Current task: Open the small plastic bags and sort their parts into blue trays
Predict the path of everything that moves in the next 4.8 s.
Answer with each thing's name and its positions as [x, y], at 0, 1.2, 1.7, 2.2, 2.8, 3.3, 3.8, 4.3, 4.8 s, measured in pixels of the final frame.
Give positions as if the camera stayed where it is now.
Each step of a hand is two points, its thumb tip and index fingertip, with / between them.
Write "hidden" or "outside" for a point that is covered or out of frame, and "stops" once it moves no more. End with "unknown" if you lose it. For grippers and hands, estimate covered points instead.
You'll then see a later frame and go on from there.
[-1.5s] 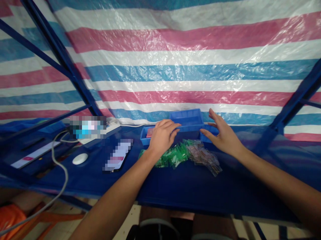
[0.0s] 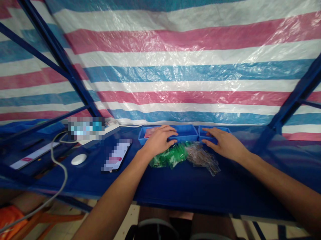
stack of red plastic bags: [150, 133] [150, 133] [150, 133] [150, 133] [162, 133] [162, 134] [162, 134] [162, 133] [162, 130]
left hand: [177, 141]/[179, 136] [168, 138]/[172, 136] [168, 138]/[172, 135] [159, 125]/[155, 122] [167, 129]/[150, 122] [167, 133]/[153, 129] [167, 133]/[151, 125] [167, 134]/[152, 120] [165, 131]/[157, 108]
right hand: [204, 140]/[201, 130] [200, 138]/[193, 136] [200, 137]/[194, 135] [200, 136]/[196, 127] [208, 136]/[207, 127] stops

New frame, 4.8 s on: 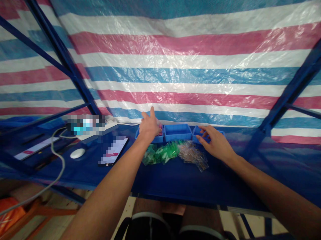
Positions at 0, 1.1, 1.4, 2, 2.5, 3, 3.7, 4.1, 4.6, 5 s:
stack of red plastic bags: [157, 129] [168, 156] [165, 158] stops
small red bag of parts: hidden hidden hidden hidden [167, 154] [172, 136] [179, 129] [177, 132] [176, 126] [178, 128]
left hand: [160, 130]/[153, 108] [170, 151]/[157, 133] [170, 145]/[161, 130] [174, 130]/[172, 125] [177, 128]/[180, 129] [173, 130]/[176, 130] [174, 131]/[174, 128] [173, 130]/[172, 123] [174, 131]/[177, 129] [174, 129]/[176, 130]
right hand: [199, 137]/[198, 128] [196, 139]/[194, 130] [196, 140]/[193, 130] [189, 148]/[184, 138] [172, 149]/[168, 147] [174, 138]/[172, 139] [184, 130]/[185, 127] [182, 132]/[185, 130] [180, 128]/[178, 129] [180, 131]/[182, 131]

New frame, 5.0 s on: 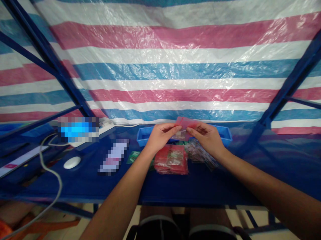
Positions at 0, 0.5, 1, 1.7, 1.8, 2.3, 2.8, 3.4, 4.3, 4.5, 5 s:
small red bag of parts: hidden hidden hidden hidden hidden hidden hidden [173, 155] [175, 147] [177, 138] [181, 130]
left hand: [181, 129]/[182, 129] [185, 134]/[186, 127] [179, 127]/[180, 125] [178, 129]/[180, 127] [178, 128]/[179, 126] [182, 131]/[181, 124] [179, 120]/[178, 119] [177, 129]/[181, 124] [175, 123]/[181, 127] [180, 129]/[184, 128] [180, 130]/[179, 128]
right hand: [188, 130]/[188, 130] [190, 128]/[191, 127] [187, 130]/[188, 123] [190, 128]/[188, 124] [191, 126]/[193, 117] [193, 122]/[195, 115] [190, 131]/[190, 114] [186, 141]/[180, 131] [185, 147]/[177, 146] [188, 134]/[185, 140] [194, 125]/[191, 136]

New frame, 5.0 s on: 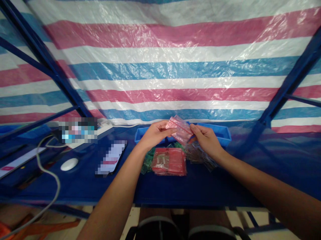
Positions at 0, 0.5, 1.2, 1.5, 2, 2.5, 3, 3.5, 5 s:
small red bag of parts: [180, 130] [181, 135] [185, 126] [181, 125] [184, 130] [184, 127] [184, 129] [195, 134] [180, 123]
left hand: [178, 131]/[177, 128] [183, 135]/[182, 131] [188, 138]/[188, 127] [178, 125]/[179, 127] [180, 127]/[181, 130] [189, 136]/[188, 126] [183, 130]/[185, 130] [186, 136]/[185, 119] [166, 122]/[160, 112]
right hand: [192, 126]/[190, 136] [187, 131]/[187, 131] [187, 129]/[186, 130] [190, 127]/[192, 122] [189, 127]/[189, 129] [190, 126]/[187, 129] [191, 129]/[190, 116] [199, 124]/[198, 126] [181, 121]/[178, 116]

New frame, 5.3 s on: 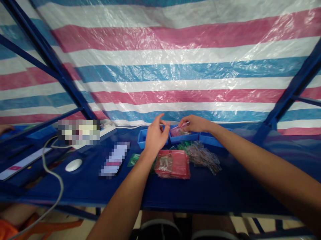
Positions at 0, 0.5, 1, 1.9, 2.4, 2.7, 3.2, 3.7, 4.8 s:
small red bag of parts: [171, 161] [171, 161] [171, 161] [192, 135] [190, 132] [189, 131] [193, 125] [188, 128] [192, 131]
left hand: [171, 123]/[166, 114] [171, 123]/[167, 116] [172, 124]/[168, 117] [188, 138]/[188, 131] [187, 136]/[188, 132] [186, 134]/[186, 132] [186, 131]/[186, 127] [183, 129]/[185, 130] [185, 133]/[183, 125]
right hand: [182, 130]/[180, 128] [173, 150]/[169, 146] [180, 169]/[172, 159] [193, 133]/[196, 119] [193, 133]/[194, 123] [193, 133]/[195, 125] [197, 126]/[199, 125] [197, 125]/[196, 122] [196, 126]/[197, 127]

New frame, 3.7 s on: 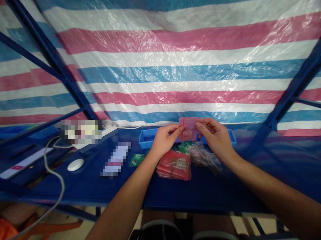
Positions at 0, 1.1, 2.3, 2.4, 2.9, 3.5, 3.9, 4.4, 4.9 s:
small red bag of parts: [189, 129] [193, 131] [189, 115] [189, 116] [188, 124] [188, 125] [181, 130] [179, 131] [183, 131]
left hand: [184, 129]/[186, 130] [186, 133]/[184, 126] [182, 127]/[180, 120] [186, 132]/[184, 125] [182, 130]/[181, 127] [169, 121]/[165, 118] [169, 121]/[165, 118] [170, 121]/[167, 118] [174, 124]/[174, 124]
right hand: [198, 125]/[197, 123] [197, 127]/[198, 127] [198, 121]/[199, 119] [196, 123]/[198, 123] [196, 121]/[195, 114] [192, 119]/[187, 119] [180, 124]/[181, 126] [183, 127]/[184, 131] [189, 147]/[185, 145]

